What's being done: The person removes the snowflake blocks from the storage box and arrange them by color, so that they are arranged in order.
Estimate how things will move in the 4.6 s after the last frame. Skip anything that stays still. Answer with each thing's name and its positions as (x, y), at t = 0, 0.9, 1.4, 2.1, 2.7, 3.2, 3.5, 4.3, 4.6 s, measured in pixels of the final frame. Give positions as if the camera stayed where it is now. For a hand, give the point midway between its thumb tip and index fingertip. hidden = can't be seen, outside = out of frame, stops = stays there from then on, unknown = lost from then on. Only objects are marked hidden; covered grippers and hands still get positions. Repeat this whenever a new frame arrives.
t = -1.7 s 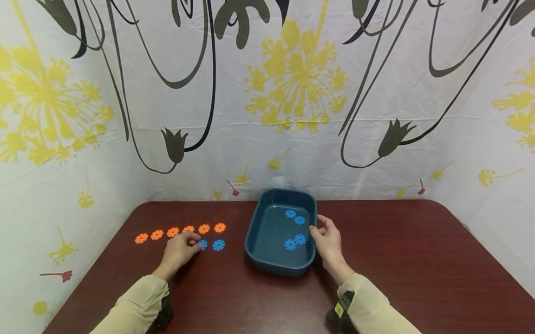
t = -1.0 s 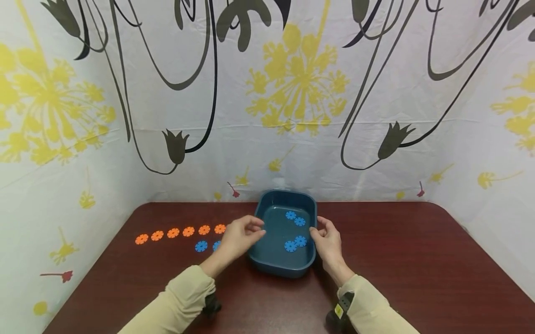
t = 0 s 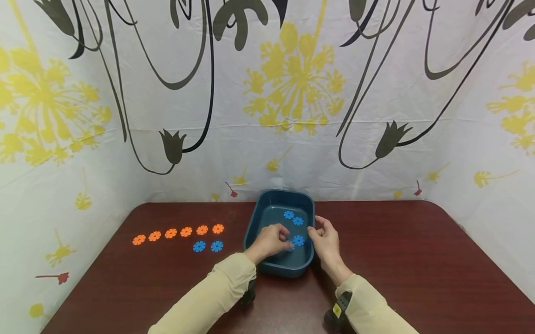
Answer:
blue snowflake block: (290, 246) (289, 245) (286, 244) (279, 231) (243, 227) (197, 240) (185, 244) stops
left hand: (296, 241) (294, 246) (292, 243) (283, 228) (247, 224) (201, 236) (189, 241) (184, 246) (184, 247)

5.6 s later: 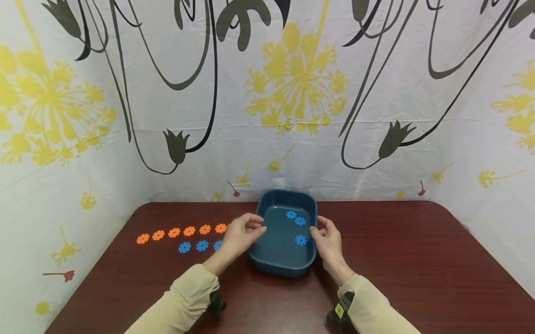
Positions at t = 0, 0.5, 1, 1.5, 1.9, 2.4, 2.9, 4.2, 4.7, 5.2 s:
blue snowflake block: (301, 240) (301, 240) (301, 240) (302, 240) (302, 240) (303, 239) (301, 232) (235, 227) (195, 233) (169, 243)
left hand: (269, 226) (298, 231) (304, 235) (304, 237) (305, 239) (306, 240) (305, 229) (239, 224) (197, 230) (172, 241)

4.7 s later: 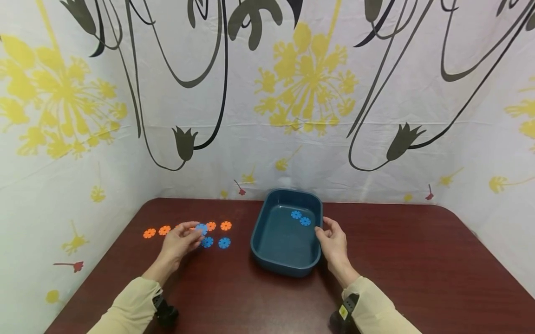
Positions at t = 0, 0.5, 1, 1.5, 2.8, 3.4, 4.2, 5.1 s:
blue snowflake block: (201, 229) (175, 238) (172, 242) stops
left hand: (204, 226) (178, 236) (177, 240) (176, 242) (238, 212) (290, 196) (303, 193) (302, 207)

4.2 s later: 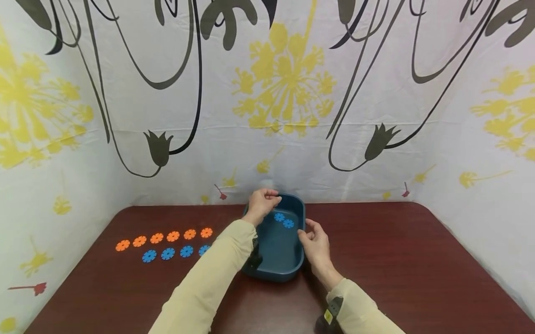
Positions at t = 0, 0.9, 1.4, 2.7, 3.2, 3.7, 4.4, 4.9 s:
blue snowflake block: (279, 217) (279, 217) (279, 217) (279, 217) (279, 216) (276, 212) (283, 201) (264, 205)
left hand: (285, 196) (284, 210) (283, 215) (283, 217) (284, 216) (283, 212) (289, 199) (269, 203)

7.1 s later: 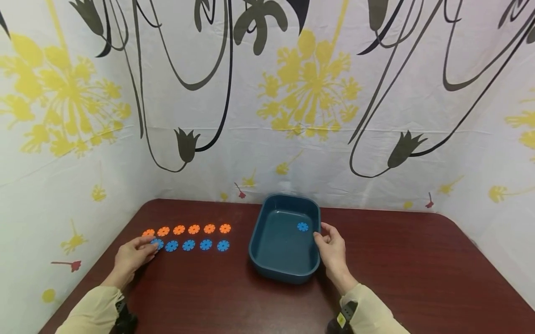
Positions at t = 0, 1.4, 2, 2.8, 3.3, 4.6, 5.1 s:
left hand: (161, 242) (158, 246) (177, 231) (266, 206) (300, 198) (310, 209) (307, 217)

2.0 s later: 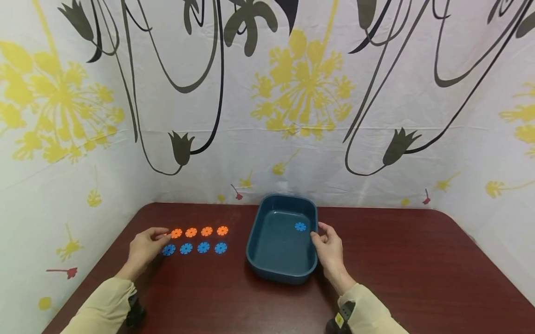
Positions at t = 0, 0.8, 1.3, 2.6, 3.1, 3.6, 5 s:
left hand: (174, 235) (262, 207) (296, 198) (306, 209) (304, 217) (305, 223) (305, 227)

